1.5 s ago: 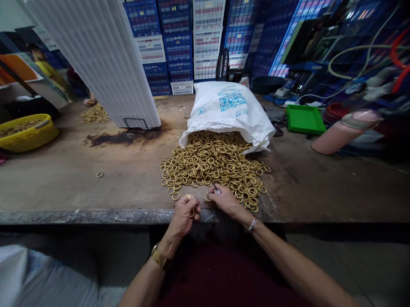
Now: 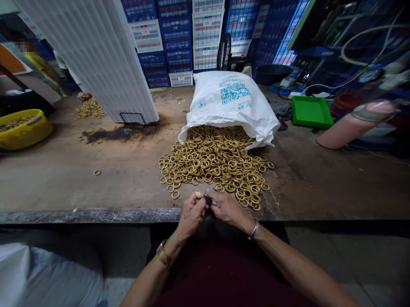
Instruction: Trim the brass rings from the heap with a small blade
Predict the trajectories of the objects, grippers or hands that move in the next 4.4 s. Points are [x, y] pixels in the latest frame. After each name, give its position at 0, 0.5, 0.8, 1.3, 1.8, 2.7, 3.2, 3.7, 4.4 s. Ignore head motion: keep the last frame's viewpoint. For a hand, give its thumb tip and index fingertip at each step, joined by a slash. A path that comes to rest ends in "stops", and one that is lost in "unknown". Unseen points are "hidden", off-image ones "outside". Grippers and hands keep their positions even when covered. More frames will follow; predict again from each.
small dark blade: [210, 200] [207, 197] [217, 185] [217, 186] [215, 195] [217, 194] [210, 200] [216, 187] [213, 193]
handful of brass rings: hidden [198, 218] [193, 216] [191, 212] [199, 211] [199, 214] [199, 216] [195, 212] [199, 212]
left hand: [206, 198]/[205, 202] [203, 202]/[203, 207] [197, 199]/[197, 205] [193, 195]/[196, 200] [202, 193]/[203, 199] [203, 198]/[203, 204] [203, 202]/[203, 208] [199, 197]/[198, 203] [205, 196]/[205, 197]
right hand: [212, 203]/[210, 207] [214, 201]/[211, 200] [218, 188]/[219, 185] [219, 189]/[219, 185] [209, 195]/[209, 196] [210, 196]/[209, 199] [213, 202]/[209, 204] [219, 190]/[221, 189] [211, 196]/[209, 195]

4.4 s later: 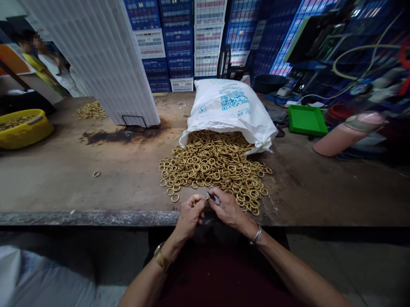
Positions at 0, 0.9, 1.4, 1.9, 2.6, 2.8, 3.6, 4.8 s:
small dark blade: [213, 197] [216, 194] [209, 204] [211, 188] [210, 184] [216, 187] [218, 190] [207, 192]
handful of brass rings: [199, 216] [199, 218] [201, 216] [198, 218] [193, 212] [192, 204] hidden [198, 219]
brass ring: hidden hidden hidden hidden hidden [206, 193] [208, 200] [203, 204]
left hand: [205, 200]/[205, 200] [205, 201]/[206, 207] [204, 199]/[204, 204] [202, 200]/[205, 204] [197, 197]/[197, 201] [202, 199]/[201, 195] [207, 199]/[207, 207] [201, 203]/[201, 211]
right hand: [211, 200]/[209, 198] [209, 198]/[209, 202] [212, 207]/[209, 209] [214, 193]/[211, 190] [212, 187]/[210, 186] [210, 190]/[209, 189] [209, 192]/[210, 198] [209, 196]/[205, 193]

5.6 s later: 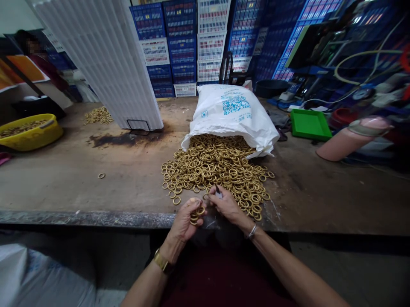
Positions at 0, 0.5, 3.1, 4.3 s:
small dark blade: [218, 191] [222, 195] [221, 192] [234, 191]
left hand: [200, 201]/[200, 202] [205, 199]/[208, 200] [210, 232]/[213, 233] [228, 198]/[223, 197]
right hand: [210, 195]/[211, 196] [211, 200]/[213, 200] [219, 196]/[218, 187] [224, 194]/[225, 195]

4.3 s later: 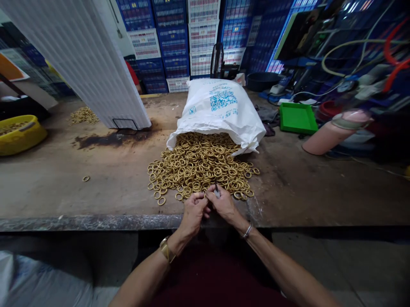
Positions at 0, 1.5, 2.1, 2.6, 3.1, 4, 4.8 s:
small dark blade: [217, 190] [217, 194] [221, 192] [210, 203] [203, 201] [209, 197] [208, 201]
left hand: [209, 198]/[206, 196] [207, 203]/[208, 204] [210, 203]/[208, 207] [208, 202]/[206, 204] [201, 199]/[199, 203] [191, 203]/[189, 209] [199, 211]/[198, 214]
right hand: [207, 193]/[208, 194] [208, 197]/[211, 201] [211, 193]/[212, 200] [212, 207]/[210, 208] [207, 204]/[205, 204] [198, 201]/[200, 203] [198, 203]/[202, 209]

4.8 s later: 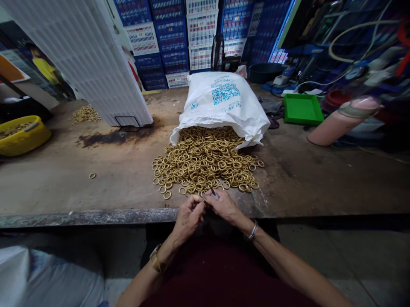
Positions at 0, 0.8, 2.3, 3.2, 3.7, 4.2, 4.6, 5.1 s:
small dark blade: [214, 194] [210, 204] [222, 194] [214, 196] [212, 197] [206, 209] [206, 200] [207, 193]
handful of brass rings: hidden hidden [198, 214] hidden hidden hidden [191, 230] [189, 219]
brass ring: hidden hidden [216, 197] [205, 202] [203, 206] [199, 208] [198, 209] hidden
left hand: [205, 203]/[204, 206] [202, 203]/[202, 205] [204, 202]/[204, 205] [203, 204]/[205, 205] [201, 207]/[203, 211] [197, 207]/[197, 214] [195, 211]/[197, 217] [190, 207]/[192, 211]
right hand: [204, 196]/[208, 201] [209, 206]/[206, 209] [219, 196]/[217, 194] [205, 198]/[208, 208] [202, 201]/[205, 204] [208, 213]/[204, 215] [211, 205]/[207, 204] [204, 196]/[206, 191]

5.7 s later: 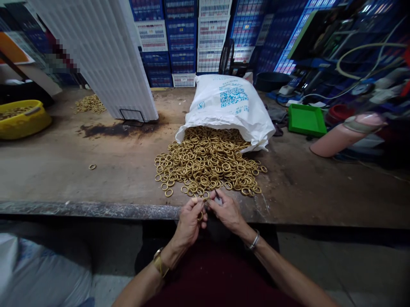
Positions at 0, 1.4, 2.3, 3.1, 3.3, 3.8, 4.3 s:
small dark blade: [217, 196] [210, 199] [221, 183] [228, 188] [228, 190] [227, 193] [224, 191]
left hand: [203, 201]/[203, 203] [205, 208]/[203, 213] [203, 204]/[203, 208] [219, 207]/[222, 200] [217, 210]/[222, 203] [217, 203]/[218, 206] [212, 198]/[212, 206]
right hand: [208, 200]/[211, 201] [215, 204]/[210, 203] [219, 183]/[218, 183] [222, 199]/[225, 200] [221, 202]/[224, 202] [217, 196]/[220, 200] [214, 194]/[218, 201]

